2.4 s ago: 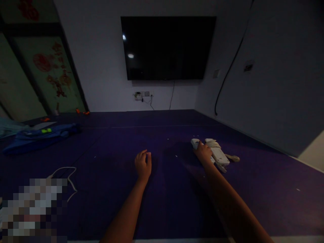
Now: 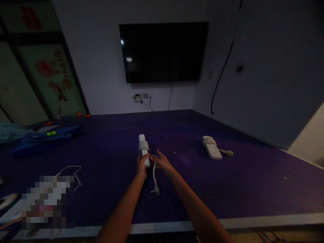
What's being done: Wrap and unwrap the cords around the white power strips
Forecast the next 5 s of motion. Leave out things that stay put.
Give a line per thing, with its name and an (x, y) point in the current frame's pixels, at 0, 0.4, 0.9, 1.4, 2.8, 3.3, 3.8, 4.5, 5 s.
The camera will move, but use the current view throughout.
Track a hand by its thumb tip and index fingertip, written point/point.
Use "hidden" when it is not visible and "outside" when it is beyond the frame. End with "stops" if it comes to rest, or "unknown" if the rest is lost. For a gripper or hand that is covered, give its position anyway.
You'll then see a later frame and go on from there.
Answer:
white power strip with blue sockets and cord: (144, 150) (144, 149) (153, 156) (151, 157) (150, 161) (150, 161) (153, 160) (147, 159) (156, 164)
left hand: (148, 155)/(146, 152) (141, 154)/(147, 152) (150, 157)/(157, 158) (149, 154)/(154, 157) (141, 153)/(156, 156) (140, 153)/(152, 155) (146, 153)/(155, 155) (144, 153)/(151, 153) (150, 154)/(160, 156)
right hand: (152, 159)/(155, 150) (168, 149)/(166, 147) (180, 146)/(175, 143) (177, 147)/(173, 143) (163, 150)/(163, 163) (155, 154)/(150, 160) (161, 154)/(157, 158) (165, 148)/(160, 152) (168, 144)/(162, 148)

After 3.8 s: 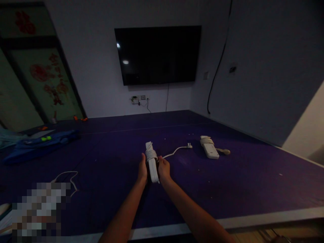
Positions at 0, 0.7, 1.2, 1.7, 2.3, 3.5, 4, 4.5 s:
white power strip with blue sockets and cord: (152, 161) (145, 161) (154, 165) (140, 162) (150, 159) (145, 162) (140, 160) (145, 162)
left hand: (144, 155)/(154, 157) (142, 154)/(149, 154) (148, 156)/(158, 157) (134, 155)/(145, 152) (145, 153)/(152, 153) (141, 156)/(152, 153) (136, 154)/(141, 150) (142, 155)/(151, 154)
right hand: (160, 155)/(156, 160) (163, 149)/(158, 153) (166, 145)/(161, 149) (151, 155)/(150, 164) (158, 152)/(156, 156) (164, 153)/(167, 151) (181, 154)/(176, 154) (170, 150)/(168, 151)

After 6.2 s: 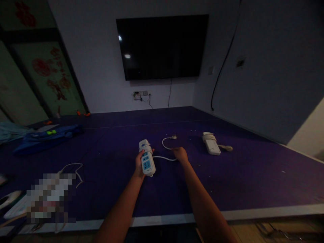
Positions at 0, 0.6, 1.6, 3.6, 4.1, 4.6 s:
right hand: (172, 150)/(172, 151) (184, 145)/(183, 144) (157, 151)/(154, 156) unknown

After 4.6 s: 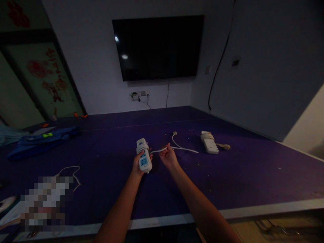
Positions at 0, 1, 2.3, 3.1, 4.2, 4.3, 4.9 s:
white power strip with blue sockets and cord: (144, 155) (145, 154) (143, 153) (143, 153) (150, 152) (150, 152) (149, 157)
left hand: (144, 151)/(147, 148) (147, 153)/(149, 148) (139, 148)/(147, 150) (145, 156)/(147, 149) (151, 152)/(150, 149) (151, 152)/(150, 149) (149, 151)/(152, 150)
right hand: (168, 142)/(167, 148) (154, 149)/(151, 156) (161, 146)/(156, 147) (165, 145)/(156, 150) (158, 150)/(153, 149) stops

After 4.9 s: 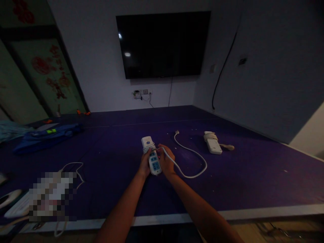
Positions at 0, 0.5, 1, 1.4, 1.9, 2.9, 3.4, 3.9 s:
right hand: (161, 149)/(158, 146) (170, 145)/(165, 150) (156, 148)/(155, 153) (160, 147)/(159, 150) (164, 145)/(163, 148) (158, 146)/(155, 151) (162, 145)/(162, 151) (173, 140)/(170, 143)

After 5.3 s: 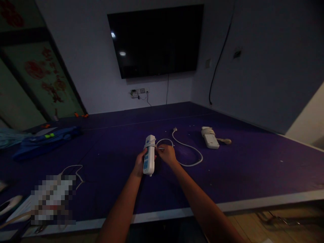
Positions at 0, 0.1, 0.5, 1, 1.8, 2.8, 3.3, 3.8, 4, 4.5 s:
right hand: (157, 149)/(156, 151) (157, 148)/(157, 149) (162, 142)/(162, 143) (168, 141)/(171, 141) (158, 144)/(157, 150) (173, 139)/(167, 145) (159, 143)/(159, 149) (169, 138)/(166, 140) (170, 138)/(166, 141) (158, 143)/(157, 146)

